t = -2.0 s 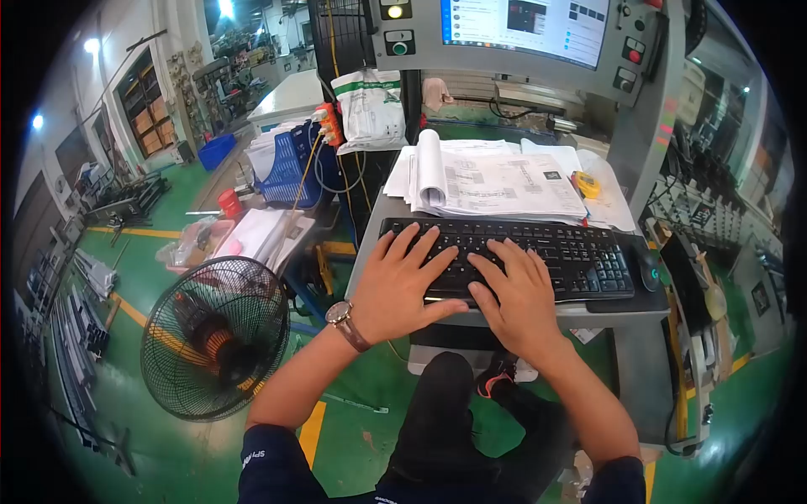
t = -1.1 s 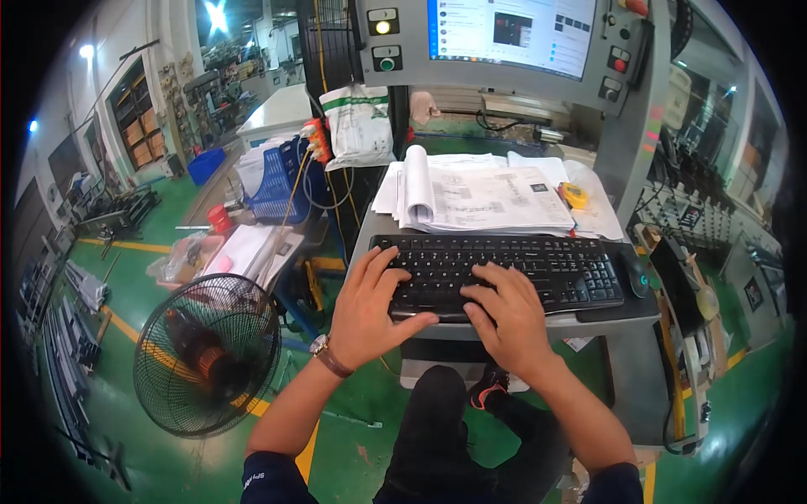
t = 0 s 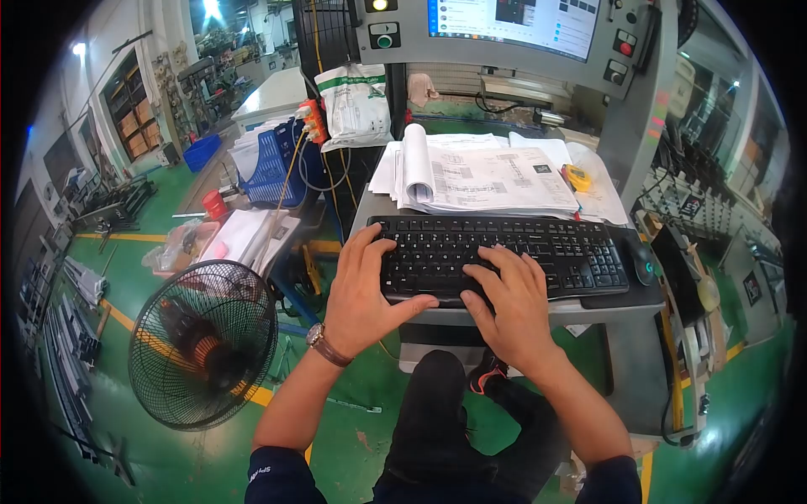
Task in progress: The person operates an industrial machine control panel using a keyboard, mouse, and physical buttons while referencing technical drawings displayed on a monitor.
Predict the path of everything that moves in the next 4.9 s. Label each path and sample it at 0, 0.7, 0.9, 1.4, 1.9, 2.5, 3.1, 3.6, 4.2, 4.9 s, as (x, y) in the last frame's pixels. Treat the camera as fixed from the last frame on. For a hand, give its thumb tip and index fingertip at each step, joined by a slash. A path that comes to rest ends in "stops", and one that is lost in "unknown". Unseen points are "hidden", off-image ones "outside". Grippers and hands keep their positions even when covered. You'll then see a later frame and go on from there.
right hand: (468, 297)/(471, 272) (462, 302)/(469, 266) (469, 301)/(475, 269) (495, 278)/(511, 248) (495, 297)/(496, 286) (474, 279)/(474, 258) (450, 284)/(454, 252) (479, 288)/(489, 256) (474, 291)/(482, 258) (479, 307)/(486, 285)

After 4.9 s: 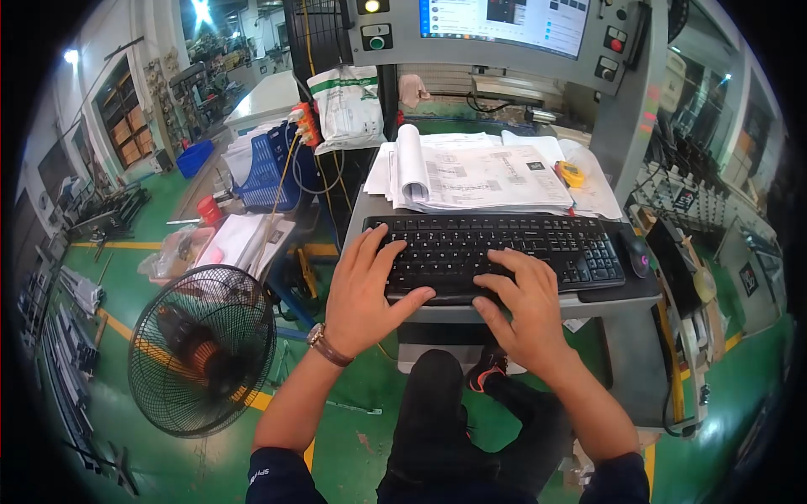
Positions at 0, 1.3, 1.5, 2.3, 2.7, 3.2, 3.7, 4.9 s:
left hand: (423, 293)/(399, 244) (422, 298)/(401, 252) (424, 300)/(409, 258) (421, 297)/(400, 251) (418, 298)/(403, 252) (419, 296)/(404, 249) (438, 294)/(418, 239) (425, 295)/(399, 251)
right hand: (478, 304)/(483, 281) (483, 282)/(488, 264) (486, 294)/(487, 277) (489, 288)/(491, 277) (480, 290)/(479, 269) (501, 262)/(500, 244) (492, 287)/(490, 278) (470, 291)/(466, 282)

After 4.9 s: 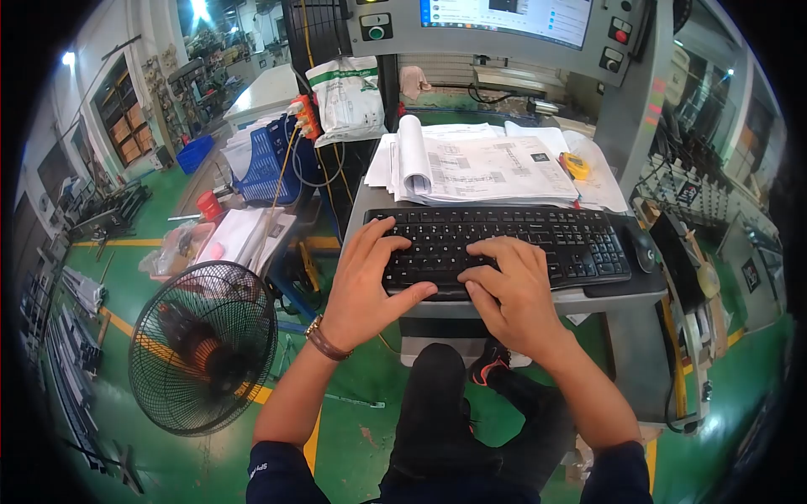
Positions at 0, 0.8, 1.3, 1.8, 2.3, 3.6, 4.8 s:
black computer mouse: (643, 251) (643, 251) (645, 234) stops
left hand: (428, 290)/(401, 245) (427, 287)/(403, 238) (394, 225)/(375, 198) (382, 214)/(368, 197) (379, 214)/(363, 198) (389, 223)/(368, 197) (390, 223)/(368, 198)
right hand: (475, 286)/(470, 276) (540, 270)/(556, 251) (633, 232)/(645, 216) (638, 235)/(646, 219) (638, 235)/(645, 221) (637, 235)/(646, 217) (634, 247)/(644, 220)

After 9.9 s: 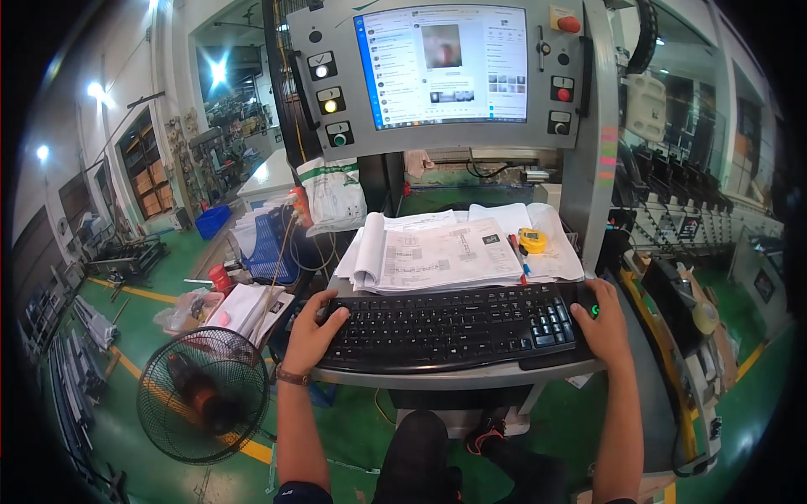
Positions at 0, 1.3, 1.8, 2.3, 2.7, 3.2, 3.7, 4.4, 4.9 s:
left hand: (345, 312)/(335, 293) (344, 312)/(336, 292) (345, 312)/(336, 292) (346, 313)/(337, 293) (345, 313)/(336, 293) (336, 296)/(327, 276) (373, 163)/(350, 129) (377, 133)/(352, 113) (349, 197)/(333, 185)

